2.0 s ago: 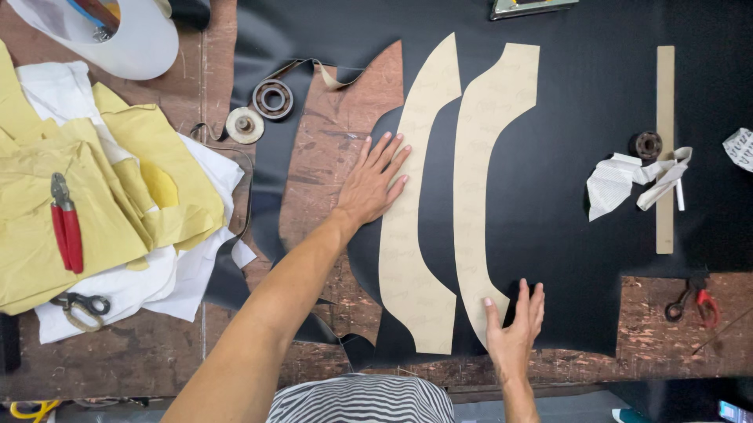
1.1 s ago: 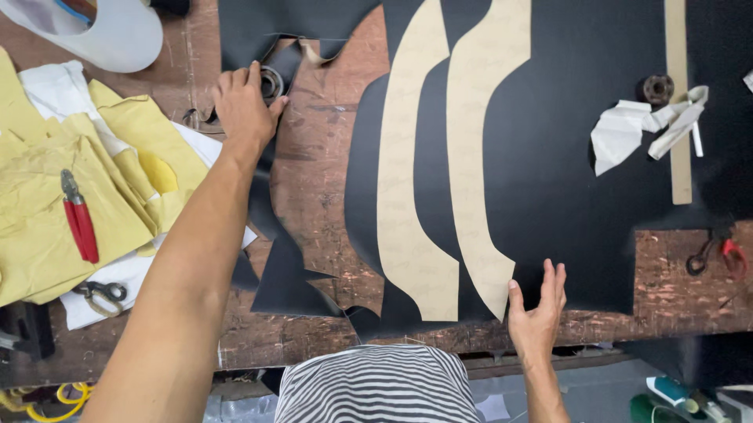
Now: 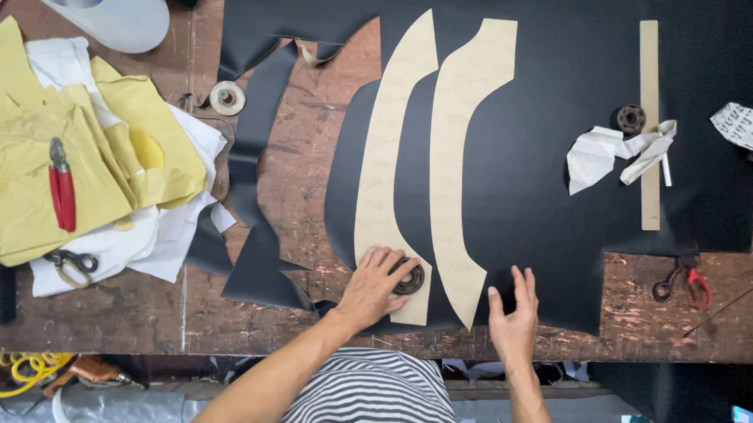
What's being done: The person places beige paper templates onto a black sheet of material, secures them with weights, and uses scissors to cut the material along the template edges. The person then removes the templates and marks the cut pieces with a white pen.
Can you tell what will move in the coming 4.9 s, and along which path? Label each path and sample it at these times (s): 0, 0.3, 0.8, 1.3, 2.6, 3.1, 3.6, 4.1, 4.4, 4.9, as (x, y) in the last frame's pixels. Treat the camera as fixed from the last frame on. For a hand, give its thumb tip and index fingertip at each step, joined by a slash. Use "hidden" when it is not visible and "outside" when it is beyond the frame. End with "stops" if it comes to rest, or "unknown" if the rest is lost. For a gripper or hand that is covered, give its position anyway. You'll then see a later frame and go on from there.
dark metal ball bearing: (406, 276) (412, 277) (417, 258) (417, 258) (417, 258) (417, 258) (417, 258) (417, 258) (417, 258) (416, 289)
dark metal ball bearing: (629, 119) (629, 119) (637, 131) (604, 83) (409, 62) stops
whitish metal disc weight with stud: (227, 98) (227, 98) (227, 98) (227, 98) (227, 98) (225, 104) (282, 115) (354, 175) (347, 186) (347, 186)
scissors with red and black handles: (684, 277) (684, 277) (684, 277) (684, 277) (684, 277) (684, 277) (684, 277) (684, 277) (679, 277) (659, 303)
left hand: (403, 302)/(416, 262) (413, 279)/(404, 247) (404, 244)/(398, 220) (403, 224)/(396, 188) (397, 193)/(389, 169) (235, 112)/(220, 90) (284, 114)/(284, 102) (365, 173)/(369, 155) (376, 218)/(374, 195) (416, 314)/(420, 278)
right hand: (491, 292)/(515, 268) (561, 231)/(576, 212) (623, 140)/(644, 128) (586, 99)/(610, 74) (676, 248)/(696, 241) unknown

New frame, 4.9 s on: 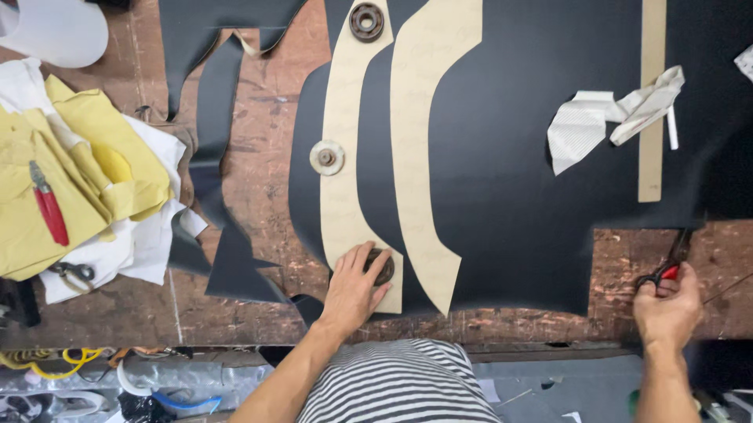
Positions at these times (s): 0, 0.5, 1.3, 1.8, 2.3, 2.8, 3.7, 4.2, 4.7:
dark metal ball bearing: (376, 266) (372, 280) (356, 285) stops
scissors with red and black handles: (669, 266) (512, 348) (396, 387) (393, 386) (390, 386) (389, 378) (390, 364) (390, 353) (393, 346)
left hand: (387, 288)/(388, 252) (379, 305)/(394, 271) (372, 318)/(388, 278) (371, 318)/(387, 278) (372, 318)/(388, 278) (372, 319)/(388, 277) (372, 323)/(388, 279) (371, 322)/(388, 278) (372, 323)/(386, 273)
right hand: (650, 286)/(682, 268) (497, 386)/(500, 359) (381, 419)/(386, 404) (375, 411)/(385, 394) (370, 411)/(382, 396) (367, 401)/(382, 388) (367, 383)/(381, 373) (369, 372)/(383, 362) (371, 364)/(385, 355)

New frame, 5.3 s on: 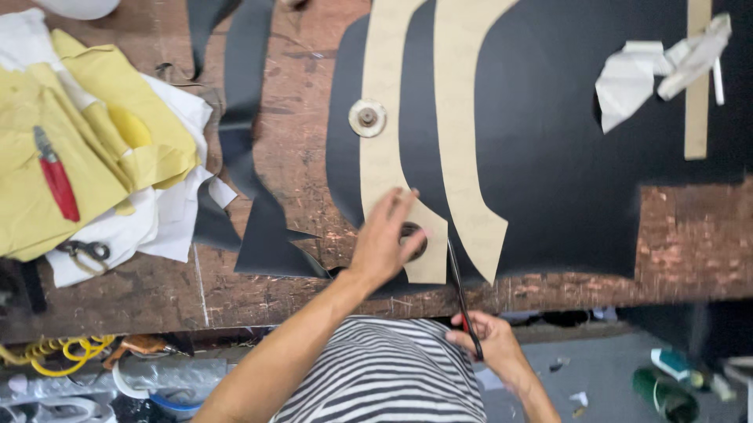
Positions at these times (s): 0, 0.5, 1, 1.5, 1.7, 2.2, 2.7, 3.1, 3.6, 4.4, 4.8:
whitish metal disc weight with stud: (367, 118) (381, 115) stops
scissors with red and black handles: (462, 305) (495, 309) (498, 305) (504, 294) (500, 291) (499, 293) (498, 293) (498, 296) (491, 298) (480, 301) (474, 301)
left hand: (424, 236)/(415, 191) (383, 122)/(378, 110) (404, 248)/(405, 240) (418, 269)/(407, 226) (418, 266)/(408, 225) (408, 303)/(417, 280) (403, 306)/(415, 283) (403, 306)/(415, 283) (397, 303)/(416, 284) (392, 308)/(415, 285) (391, 301)/(412, 281)
right hand: (449, 337)/(453, 326) (497, 348)/(495, 334) (521, 339)/(507, 322) (531, 328)/(514, 307) (530, 324)/(514, 303) (528, 324)/(512, 304) (523, 327)/(511, 305) (522, 329)/(516, 309) (513, 333)/(507, 312) (499, 335)/(495, 314) (493, 336)/(490, 316)

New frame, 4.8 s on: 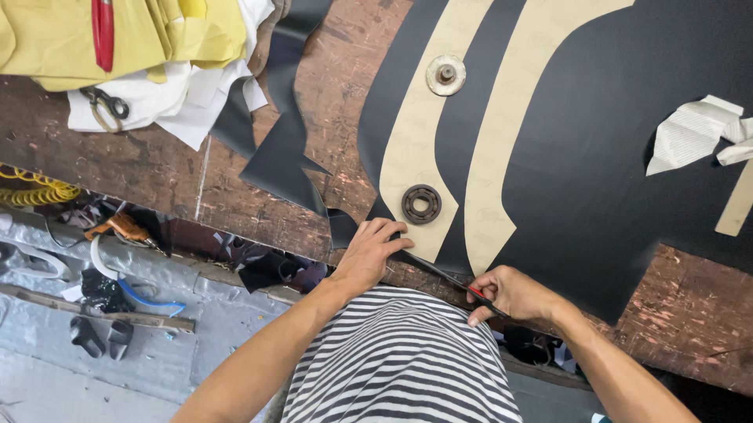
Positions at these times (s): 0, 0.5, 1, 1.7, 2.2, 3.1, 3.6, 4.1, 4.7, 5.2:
scissors with red and black handles: (464, 287) (432, 312) (391, 319) (389, 307) (398, 302) (419, 279) (419, 272) (406, 268) (386, 263) (369, 250)
left hand: (383, 255)/(410, 243) (379, 254)/(409, 238) (366, 249)/(403, 235) (361, 245)/(401, 226) (368, 242)/(370, 236) (367, 247)/(369, 238) (364, 252)/(369, 241) (360, 255)/(368, 244) (351, 253)/(355, 246) (339, 246)/(345, 242)
right hand: (470, 326)/(474, 307) (426, 351)/(427, 337) (373, 349)/(377, 336) (367, 335)/(374, 325) (381, 327)/(387, 316) (405, 313)/(414, 301) (406, 305)/(416, 291) (390, 300)/(400, 285) (362, 289)/(376, 281) (342, 270)/(356, 266)

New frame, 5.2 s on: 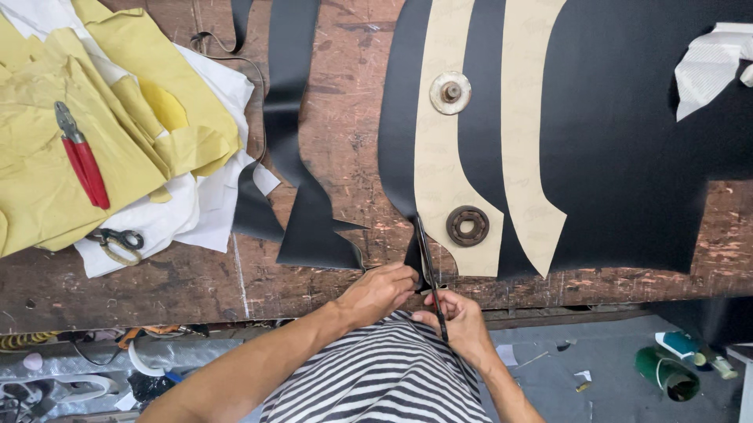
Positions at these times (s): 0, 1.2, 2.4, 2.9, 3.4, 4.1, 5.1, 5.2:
scissors with red and black handles: (433, 287) (419, 236) (414, 172) (414, 145) (416, 142) (415, 130) (409, 83) (409, 76)
curved strip of black leather: (398, 145) (398, 139) (400, 133) (398, 129) (391, 114) (394, 113) (389, 96) (389, 94)
left hand: (408, 297)/(411, 290) (386, 288)/(388, 282) (381, 280)/(383, 275) (381, 277)/(380, 275) (373, 115)/(365, 119) (390, 72)/(382, 76) (386, 62)/(380, 70) (387, 62)/(381, 70)
right hand: (415, 317)/(425, 306) (397, 267)/(406, 259) (388, 198)/(397, 198) (389, 170)/(397, 171) (392, 165)/(399, 167) (388, 158)/(398, 159) (382, 106)/(392, 111) (383, 97)/(392, 102)

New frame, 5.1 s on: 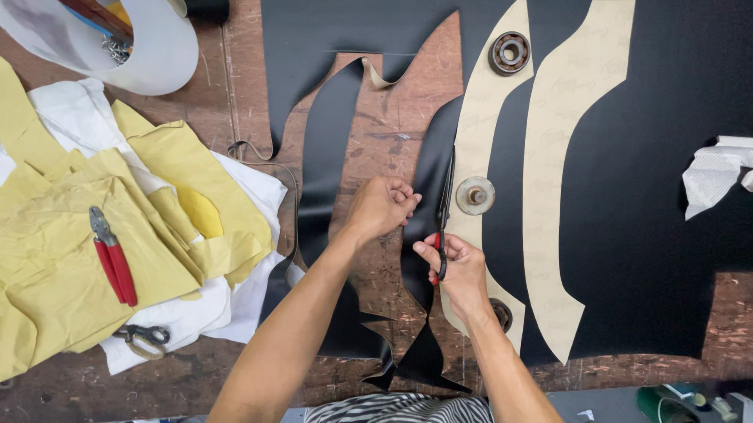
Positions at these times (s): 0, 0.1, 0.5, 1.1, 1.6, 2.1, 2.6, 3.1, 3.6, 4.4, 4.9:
scissors with red and black handles: (442, 223) (443, 217) (448, 200) (453, 158) (454, 135) (458, 112) (460, 93) (461, 73) (463, 56) (466, 25) (476, 43)
curved strip of black leather: (420, 229) (420, 226) (423, 211) (423, 218) (419, 216) (421, 213) (419, 208) (417, 203) (416, 199) (417, 192) (421, 183)
left hand: (419, 199)/(412, 203) (419, 198)/(412, 202) (420, 196)/(413, 201) (420, 195)/(412, 200) (418, 192)/(410, 198) (418, 188)/(411, 194) (418, 185)/(411, 192) (417, 182)/(410, 189) (416, 180)/(408, 187) (412, 176)/(405, 183) (412, 159)/(406, 165)
right hand: (417, 246)/(424, 245) (418, 238)/(425, 238) (422, 217)/(428, 219) (427, 176)/(431, 183) (427, 150)/(431, 162) (430, 123)/(434, 139) (432, 101)/(435, 117) (435, 77)/(437, 98) (438, 55)/(436, 79) (445, 5)/(441, 33) (457, 40)/(449, 69)

